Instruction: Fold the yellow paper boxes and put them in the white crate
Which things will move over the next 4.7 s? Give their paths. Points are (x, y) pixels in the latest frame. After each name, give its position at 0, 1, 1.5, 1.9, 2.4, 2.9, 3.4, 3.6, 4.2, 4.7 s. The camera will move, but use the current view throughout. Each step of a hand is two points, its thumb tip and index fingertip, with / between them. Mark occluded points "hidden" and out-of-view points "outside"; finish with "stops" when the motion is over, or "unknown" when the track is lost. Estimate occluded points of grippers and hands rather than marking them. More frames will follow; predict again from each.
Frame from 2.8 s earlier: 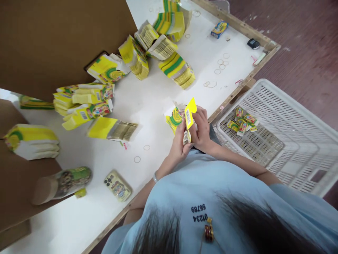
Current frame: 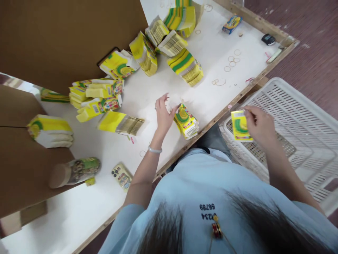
yellow paper box: (183, 116) (191, 118) (194, 119) (192, 133) (195, 143) (196, 147) (198, 145) (195, 147) hidden hidden
left hand: (179, 107)/(172, 97) (199, 140)/(189, 110) (195, 132)/(192, 114) (186, 131)/(183, 119) (189, 139)/(187, 127) (190, 138)/(191, 128) (190, 137)/(192, 128) (186, 139)/(190, 129) (179, 94)/(175, 96) (170, 113)/(176, 109)
right hand: (239, 114)/(235, 112) (196, 116)/(191, 107) (198, 116)/(191, 111) (196, 127)/(198, 118) (201, 132)/(199, 131) (196, 145)/(191, 133) (198, 144)/(193, 131) (198, 145)/(191, 138) (226, 118)/(234, 104) (181, 121)/(179, 109)

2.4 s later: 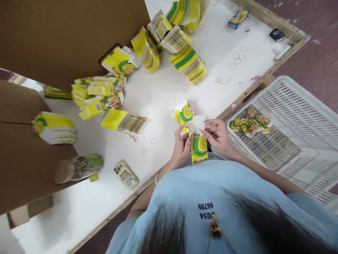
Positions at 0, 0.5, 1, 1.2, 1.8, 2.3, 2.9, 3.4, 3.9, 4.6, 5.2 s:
yellow paper box: (184, 112) (184, 112) (184, 112) (184, 112) (185, 110) (190, 117) (205, 120) (192, 127) (196, 141) (199, 147) (237, 124)
left hand: (192, 138)/(190, 127) (193, 137)/(194, 127) (192, 136)/(195, 127) (188, 138)/(193, 128) (181, 92)/(177, 94) (173, 113)/(179, 108) (199, 147)/(192, 115) (187, 137)/(192, 135) unknown
right hand: (204, 131)/(202, 130) (198, 145)/(194, 132) (201, 144)/(196, 130) (201, 145)/(193, 138) (230, 118)/(239, 103) (184, 120)/(182, 108) (199, 122)/(190, 110) (195, 123)/(193, 126) (198, 132)/(196, 134) (198, 145)/(192, 133) (237, 116)/(232, 112)

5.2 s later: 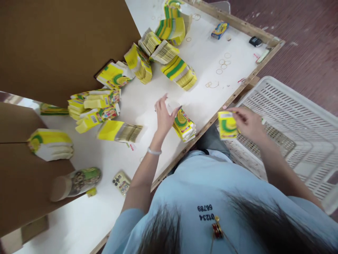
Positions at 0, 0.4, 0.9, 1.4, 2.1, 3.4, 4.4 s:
yellow paper box: (181, 119) (185, 106) (183, 118) (184, 128) (192, 151) hidden hidden
left hand: (180, 110)/(173, 101) (168, 96)/(170, 97) (180, 142)/(171, 113) (182, 135)/(185, 128) (184, 142)/(184, 129) (167, 97)/(166, 102) (186, 136)/(186, 123)
right hand: (228, 118)/(223, 114) (212, 114)/(214, 98) (187, 122)/(177, 112) (190, 121)/(189, 119) (195, 144)/(191, 136) (203, 114)/(206, 98) (191, 121)/(185, 111)

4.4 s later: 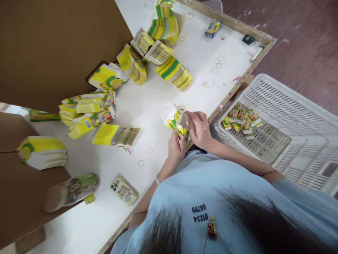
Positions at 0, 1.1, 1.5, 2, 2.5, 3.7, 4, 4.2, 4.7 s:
yellow paper box: (183, 124) (191, 152) (192, 150) (238, 118) hidden hidden hidden hidden hidden
yellow paper box: hidden (177, 122) (177, 122) (178, 120) (182, 110) (186, 124) (186, 131) (189, 142) (192, 152)
left hand: (184, 137)/(183, 124) (179, 145)/(187, 137) (184, 143)/(187, 133) (170, 108)/(162, 102) (165, 100)/(166, 111) (186, 132)/(188, 124) (182, 133)/(183, 124) (184, 142)/(175, 126) (181, 144)/(186, 133)
right hand: (188, 122)/(181, 113) (192, 152)/(187, 142) (193, 148)/(185, 137) (234, 111)/(234, 103) (183, 115)/(183, 99) (192, 122)/(189, 125) (190, 127)/(196, 117) (192, 134)/(190, 128) (195, 148)/(188, 139)

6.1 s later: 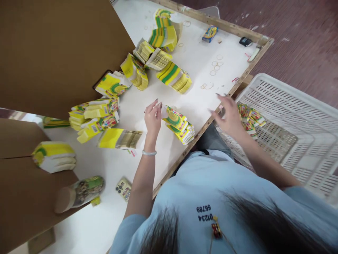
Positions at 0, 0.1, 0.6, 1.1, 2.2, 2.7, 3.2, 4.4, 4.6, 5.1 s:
yellow paper box: (174, 117) (177, 115) (189, 123) (183, 132) (191, 152) (191, 151) (224, 124) hidden hidden hidden
yellow paper box: hidden hidden hidden hidden (177, 125) (177, 125) (177, 125) (187, 124) (180, 125) (187, 142)
left hand: (160, 106)/(163, 108) (160, 105)/(165, 106) (195, 143)/(189, 123) (189, 144)/(190, 135) (180, 145)/(188, 137) (182, 143)/(186, 134) (170, 114)/(158, 107) (192, 144)/(187, 124) (183, 138)/(185, 129) (181, 144)/(168, 130)
right hand: (209, 111)/(213, 95) (188, 119)/(190, 101) (189, 124)/(182, 113) (190, 128)/(180, 123) (193, 155)/(187, 143) (193, 149)/(184, 137) (224, 114)/(220, 111) (186, 128)/(176, 118) (186, 127)/(177, 121) (188, 137)/(186, 133)

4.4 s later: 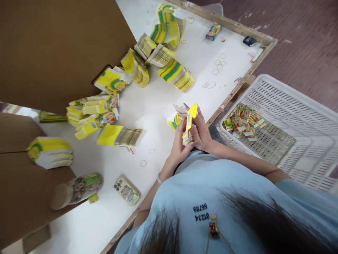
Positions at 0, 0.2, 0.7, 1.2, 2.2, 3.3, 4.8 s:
yellow paper box: (190, 123) (182, 124) (189, 141) (191, 151) (191, 150) hidden hidden
yellow paper box: hidden hidden hidden (180, 121) (180, 121) (182, 119) (194, 150)
left hand: (195, 143)/(190, 123) (186, 137)/(187, 128) (182, 143)/(169, 129) (184, 143)/(185, 141) (180, 138)/(180, 124) (164, 118)/(167, 117) (186, 143)/(177, 126)
right hand: (190, 127)/(179, 116) (190, 126)/(180, 120) (190, 136)/(188, 132) (191, 136)/(190, 141) (193, 141)/(185, 138) (182, 123)/(180, 112) (196, 136)/(189, 130)

